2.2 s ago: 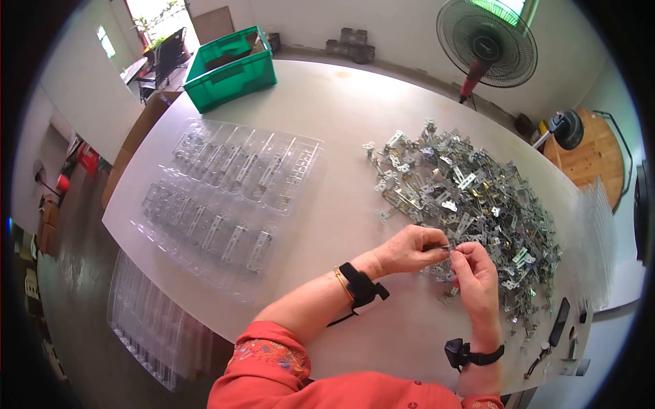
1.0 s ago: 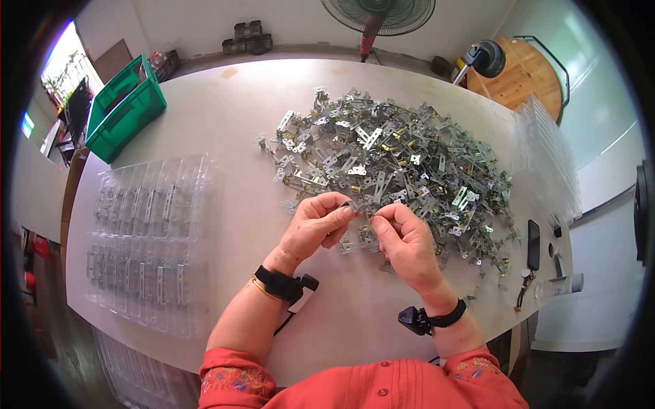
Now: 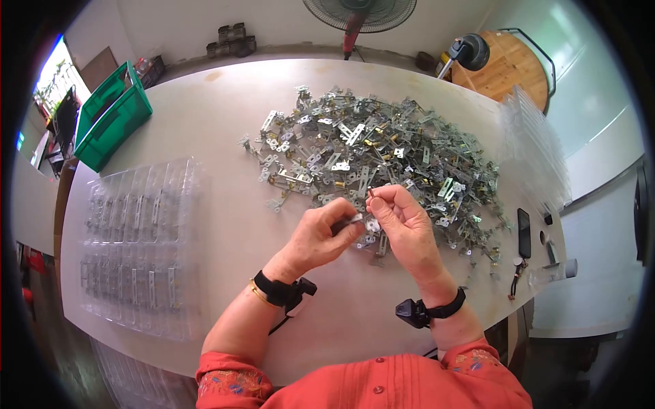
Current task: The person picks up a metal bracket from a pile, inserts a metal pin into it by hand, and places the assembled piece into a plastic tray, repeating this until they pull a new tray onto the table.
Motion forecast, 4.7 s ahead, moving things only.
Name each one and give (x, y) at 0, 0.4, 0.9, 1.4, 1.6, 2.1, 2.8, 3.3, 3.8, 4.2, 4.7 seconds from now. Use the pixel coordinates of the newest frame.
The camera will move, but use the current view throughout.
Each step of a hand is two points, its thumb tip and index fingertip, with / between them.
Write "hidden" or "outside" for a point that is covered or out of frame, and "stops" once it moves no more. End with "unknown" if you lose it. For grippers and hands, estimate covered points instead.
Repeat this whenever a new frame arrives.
metal bracket: (348, 221) (349, 217) (371, 212) (367, 191) (365, 191) (362, 203) (363, 207) (374, 217) (378, 238) (373, 244) (211, 190)
small metal pin: (370, 192) (365, 207) (385, 186) (370, 202) (369, 201) (368, 204) (375, 204) hidden hidden hidden (343, 327)
left hand: (360, 227)/(352, 223) (357, 220)/(349, 213) (357, 219)/(362, 223) (354, 211)/(354, 202) (354, 210)/(350, 199) (357, 214)/(348, 200) (356, 218)/(355, 208) (368, 226)/(364, 218) (379, 243)/(375, 230) (363, 256)/(358, 247) (213, 211)/(210, 206)
right hand: (374, 202)/(371, 202) (372, 206)/(367, 211) (395, 190)/(389, 192) (379, 208)/(382, 205) (378, 208)/(380, 203) (375, 212)/(377, 208) (386, 206)/(381, 202) (400, 216)/(392, 208) (403, 228)/(393, 219) (400, 241)/(390, 236) (356, 319)/(349, 321)

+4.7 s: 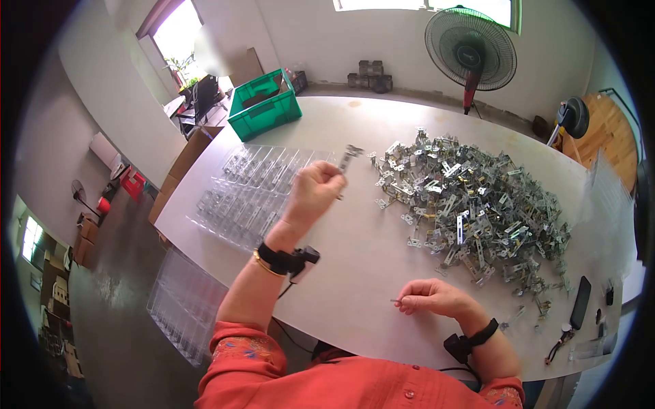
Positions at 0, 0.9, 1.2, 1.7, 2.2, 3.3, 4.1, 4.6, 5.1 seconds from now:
metal bracket: (345, 167) (308, 172) (311, 175) (319, 176) (328, 176) stops
small metal pin: (394, 301) (400, 299) (401, 298) (401, 299) (401, 299) (400, 298) (405, 298) (443, 251) (438, 251)
metal bracket: hidden hidden hidden hidden hidden (423, 183) (425, 234) (419, 247) (419, 247)
left hand: (342, 179)/(341, 177) (301, 176)/(296, 177) (302, 177)/(297, 176) (350, 179)/(341, 176) (400, 183)/(400, 180) (423, 187)/(423, 186) (422, 219)/(434, 223) (424, 230)/(430, 242) (428, 236)/(427, 248)
right hand: (407, 296)/(401, 299) (410, 299)/(402, 301) (410, 297)/(404, 301) (411, 297)/(402, 302) (412, 298)/(404, 303) (411, 299)/(403, 303) (416, 296)/(407, 303) (447, 259)/(438, 262) (444, 258)/(437, 261)

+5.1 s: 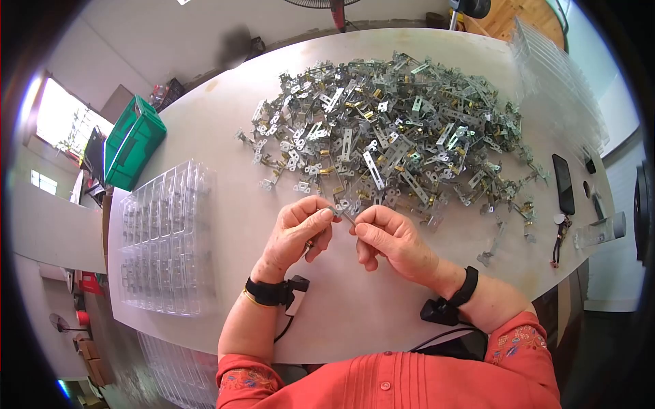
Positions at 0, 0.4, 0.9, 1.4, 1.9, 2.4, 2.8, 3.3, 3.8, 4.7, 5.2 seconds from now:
small metal pin: (350, 220) (352, 221) (352, 222) (357, 223) (360, 216) (354, 218) (360, 213) (367, 206) hidden hidden (352, 222)
metal bracket: (323, 225) (326, 224) (343, 222) (351, 233) (320, 228) (324, 227) (350, 231) (351, 227) (328, 234) (330, 204) (328, 215)
left hand: (327, 207)/(335, 219) (331, 210)/(337, 221) (348, 222)/(346, 230) (355, 237)/(350, 242) (325, 208)/(335, 222) (330, 213)/(336, 226) (346, 230)/(346, 237) (350, 233)/(347, 243) (328, 209)/(345, 228) (309, 207)/(322, 192) (318, 205)/(328, 213)
right hand: (362, 226)/(356, 232) (361, 228)/(358, 231) (360, 229)/(354, 221) (362, 227)/(365, 227) (366, 221)/(367, 223) (361, 227)/(361, 225) (366, 222)/(357, 224) (369, 220)/(367, 218) (361, 237)/(357, 229) (366, 224)/(357, 221) (360, 231)/(355, 234)

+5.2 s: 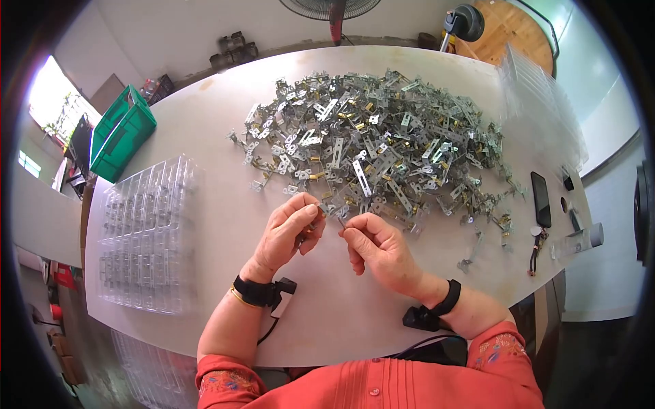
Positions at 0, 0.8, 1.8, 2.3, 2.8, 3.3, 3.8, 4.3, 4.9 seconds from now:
small metal pin: (342, 224) (347, 221) (336, 218) (324, 205) (328, 209) (346, 194) (335, 203) (335, 209) (334, 212)
metal bracket: (319, 217) (328, 215) (321, 212) (309, 211) (323, 209) (332, 214) (309, 216) (314, 220) (332, 221)
left hand: (311, 206)/(319, 215) (323, 208)/(322, 220) (317, 205)/(316, 215) (303, 194)/(304, 206) (322, 209)/(318, 218) (331, 223)/(326, 231) (300, 197)/(304, 209) (312, 206)/(312, 217) (339, 230)/(327, 231)
right hand: (350, 233)/(344, 235) (351, 229)/(351, 231) (344, 226)/(345, 229) (331, 212)/(336, 218) (333, 217)/(335, 217) (353, 196)/(353, 199) (344, 211)/(342, 212) (345, 216)/(343, 213) (341, 216)/(338, 217)

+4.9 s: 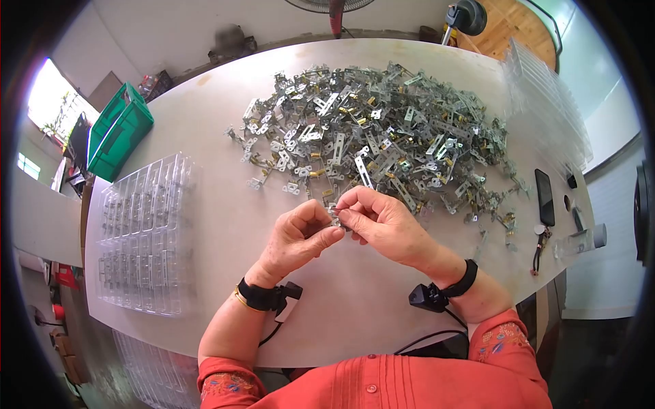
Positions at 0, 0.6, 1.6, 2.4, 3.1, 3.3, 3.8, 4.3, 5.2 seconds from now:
small metal pin: (336, 212) (341, 204) (347, 193) hidden hidden hidden hidden hidden hidden
metal bracket: (334, 221) (327, 221) (333, 198) (337, 197) (333, 208) (334, 213) (338, 220) (326, 278) (320, 277)
left hand: (340, 231)/(328, 231) (336, 225)/(326, 220) (328, 214)/(325, 197) (321, 210)/(328, 203) (326, 217)/(336, 213) (327, 220)/(338, 215) (319, 197)/(329, 206) (209, 216)/(224, 220) (158, 390)/(156, 388)
right hand: (343, 216)/(340, 217) (347, 206)/(346, 210) (356, 199)/(358, 198) (355, 193)/(350, 192) (346, 207)/(337, 206) (346, 210)/(337, 208) (348, 213)/(342, 211) (315, 259)/(311, 264) (316, 262)/(318, 267)

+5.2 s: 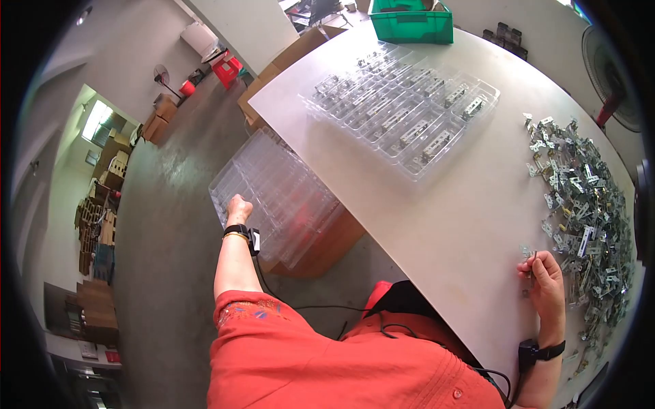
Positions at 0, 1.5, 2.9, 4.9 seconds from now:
clear plastic tray: (274, 194) (410, 93) (408, 100) (407, 100)
left hand: (243, 203)/(242, 199) (381, 87)/(372, 85) (390, 94)/(379, 92) (384, 95)/(370, 93)

